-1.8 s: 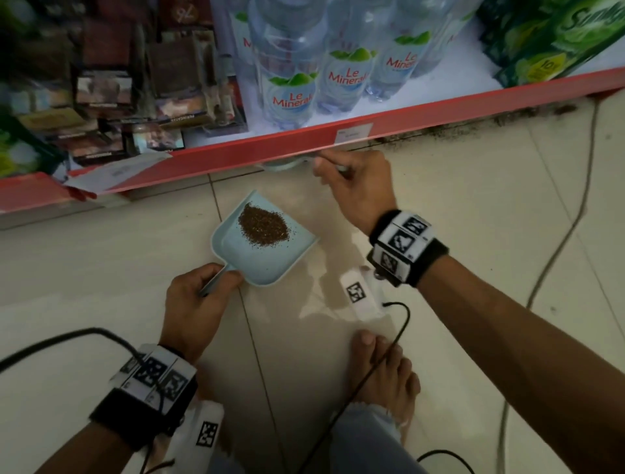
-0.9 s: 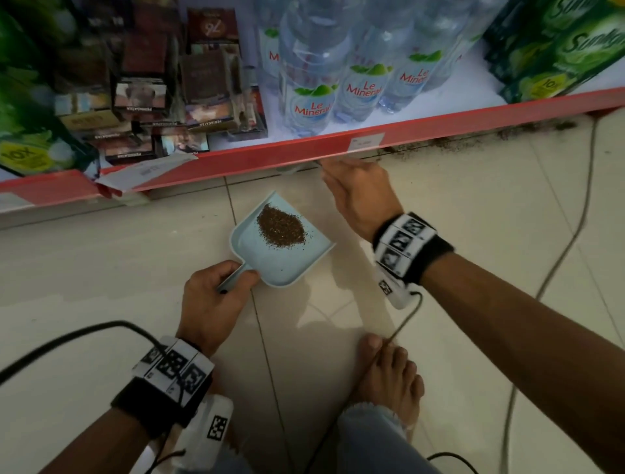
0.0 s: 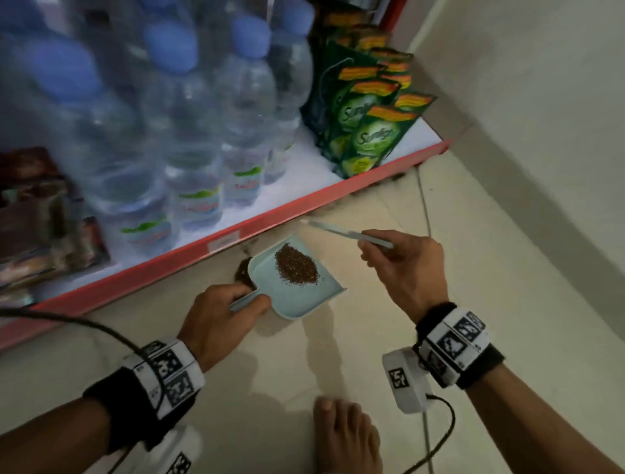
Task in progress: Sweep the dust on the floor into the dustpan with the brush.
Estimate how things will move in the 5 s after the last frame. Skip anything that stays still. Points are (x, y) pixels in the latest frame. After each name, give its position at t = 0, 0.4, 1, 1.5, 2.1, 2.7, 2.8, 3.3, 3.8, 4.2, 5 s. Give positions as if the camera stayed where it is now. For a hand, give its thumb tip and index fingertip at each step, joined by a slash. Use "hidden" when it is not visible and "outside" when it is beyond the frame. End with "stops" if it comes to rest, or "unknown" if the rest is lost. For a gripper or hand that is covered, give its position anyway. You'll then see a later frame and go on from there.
light blue dustpan: (293, 280) (362, 228) (364, 241) (358, 245) (346, 251) (329, 260) (329, 258) (319, 244) (321, 257) (320, 257) (300, 275)
small light blue hand brush: (340, 232) (429, 191) (416, 169) (413, 180) (356, 202) (358, 211) (361, 208) (364, 195) (400, 198) (384, 198) (390, 192)
left hand: (267, 301)/(254, 316) (340, 238)/(331, 252) (353, 247)/(328, 263) (348, 254)/(320, 270) (330, 262)/(311, 276) (312, 275)/(293, 289) (311, 273)/(294, 288) (302, 259)/(285, 276) (305, 271)/(284, 287) (303, 273)/(283, 289) (280, 291)/(265, 309)
right hand: (364, 243)/(361, 237) (440, 188)/(437, 189) (418, 173)/(417, 178) (417, 186)/(411, 181) (364, 200)/(353, 197) (374, 218)/(367, 223) (376, 215)/(369, 222) (368, 193)/(359, 189) (413, 207)/(404, 206) (395, 207)/(385, 207) (400, 201)/(393, 194)

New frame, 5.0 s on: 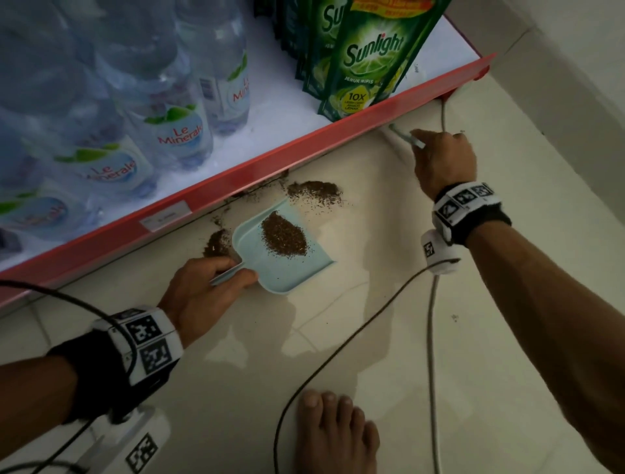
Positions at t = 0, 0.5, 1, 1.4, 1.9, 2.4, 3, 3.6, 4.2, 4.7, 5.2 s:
light blue dustpan: (280, 249) (268, 252) (234, 270) (227, 284) (215, 281) (206, 293) (204, 296) (201, 301) (186, 309) (166, 314) (142, 329)
small light blue hand brush: (403, 136) (354, 166) (324, 159) (310, 186) (280, 219) (261, 189) (299, 178) (293, 178) (306, 172) (292, 184) (198, 245)
left hand: (254, 270)/(237, 292) (241, 276)/(229, 295) (205, 297)/(198, 317) (197, 312)/(192, 332) (186, 307)/(182, 329) (173, 322)/(169, 343) (173, 322)/(167, 340) (174, 330)/(167, 349) (153, 342)/(148, 362) (135, 347)/(129, 369) (114, 366)/(116, 383)
right hand: (417, 148)/(408, 139) (365, 178)/(355, 171) (324, 153)/(322, 155) (334, 193)/(309, 178) (308, 227)/(278, 210) (267, 189)/(248, 184) (319, 187)/(297, 173) (308, 185)/(287, 170) (317, 183)/(302, 168) (301, 196)/(285, 179) (226, 247)/(199, 241)

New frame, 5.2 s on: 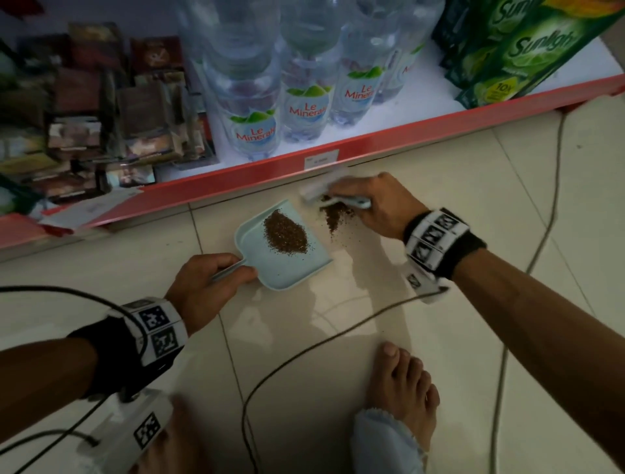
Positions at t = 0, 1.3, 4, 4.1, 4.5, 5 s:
light blue dustpan: (281, 246) (330, 237) hidden (277, 240) (266, 243) (270, 238)
small light blue hand brush: (327, 193) (395, 206) (355, 177) (321, 186) (317, 197) (318, 185)
left hand: (260, 268)/(255, 283) (297, 247)/(291, 259) unknown
right hand: (350, 201)/(328, 190) (416, 225)/(397, 206) (367, 181)/(337, 161) (346, 195)/(313, 175) (346, 200)/(315, 190) (347, 191)/(315, 173)

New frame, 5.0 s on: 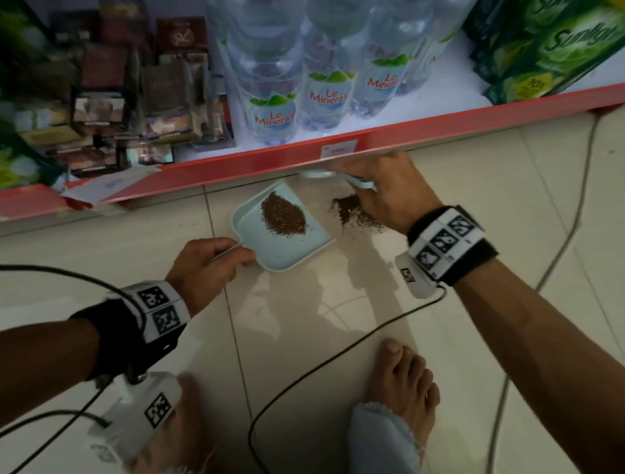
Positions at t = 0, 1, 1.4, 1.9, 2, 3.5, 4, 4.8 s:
light blue dustpan: (279, 227) hidden hidden hidden (403, 205) (392, 215) (347, 232) (277, 259)
small light blue hand brush: (330, 176) (398, 177) (423, 177) (495, 168) (464, 192) (520, 142) (406, 202) (438, 158)

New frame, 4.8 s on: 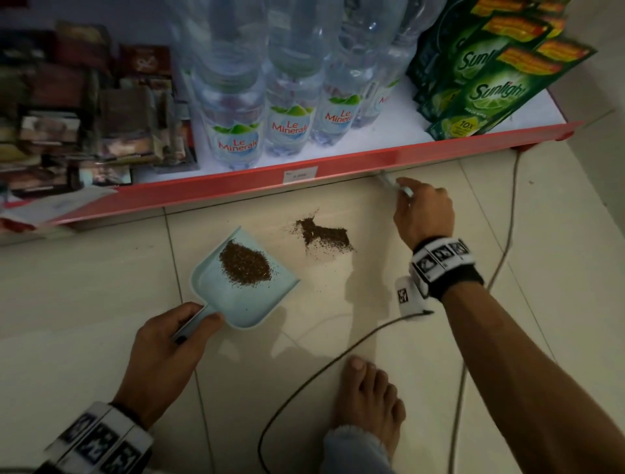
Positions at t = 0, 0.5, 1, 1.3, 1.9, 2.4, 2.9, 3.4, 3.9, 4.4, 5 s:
light blue dustpan: (242, 280) (212, 286) (193, 303) (178, 303) (146, 306) (119, 319) (185, 301) (196, 291) (206, 283) (207, 283) (184, 290)
small light blue hand brush: (393, 184) (328, 202) (240, 225) (286, 233) (236, 227) (128, 243) (334, 213) (329, 231) (305, 199) (289, 200) (264, 239)
left hand: (220, 316)/(214, 339) (186, 331)/(179, 353) (174, 346)/(158, 379) (150, 354)/(146, 377) (125, 359)/(109, 392) (87, 386)/(93, 401) (160, 346)/(148, 378) (167, 343)/(161, 367) (176, 332)/(171, 357) (176, 332)/(167, 354) (158, 336)/(148, 367)
right hand: (405, 197)/(397, 183) (349, 217)/(328, 199) (280, 235)/(239, 231) (318, 236)/(288, 227) (274, 240)/(230, 233) (166, 239)/(134, 243) (352, 211)/(334, 203) (350, 228)/(333, 221) (330, 208)/(304, 201) (324, 218)/(287, 199) (304, 245)/(268, 243)

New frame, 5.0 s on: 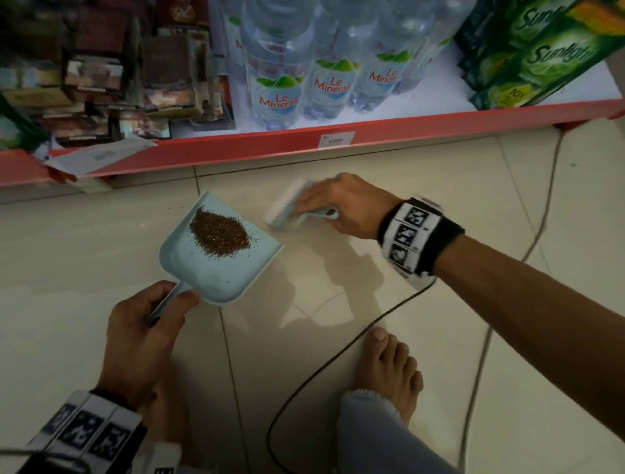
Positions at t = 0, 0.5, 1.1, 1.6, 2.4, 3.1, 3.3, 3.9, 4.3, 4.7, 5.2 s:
light blue dustpan: (218, 250) (203, 241) (212, 235) (243, 236) (282, 233) (292, 250) (291, 251) (319, 258) (342, 256) stops
small light blue hand brush: (295, 206) (295, 214) (307, 283) (372, 248) (405, 178) (360, 196) (382, 226) (411, 215) (387, 227) (394, 218) (381, 222)
left hand: (193, 292)/(184, 319) (177, 290)/(172, 309) (186, 284)/(181, 301) (216, 283)/(208, 300) (256, 275)/(251, 291) (267, 282)/(264, 297) (268, 279)/(260, 298) (299, 275)/(284, 292) (330, 273)/(316, 278) (338, 272)/(324, 275) (337, 276)/(315, 286)
right hand: (335, 214)/(299, 211) (302, 215)/(297, 204) (310, 276)/(312, 271) (377, 242)/(378, 234) (413, 180)/(406, 183) (371, 204)/(357, 190) (399, 237)/(381, 226) (414, 221)/(410, 209) (391, 233)/(388, 224) (399, 219)/(393, 219) (387, 223)/(382, 221)

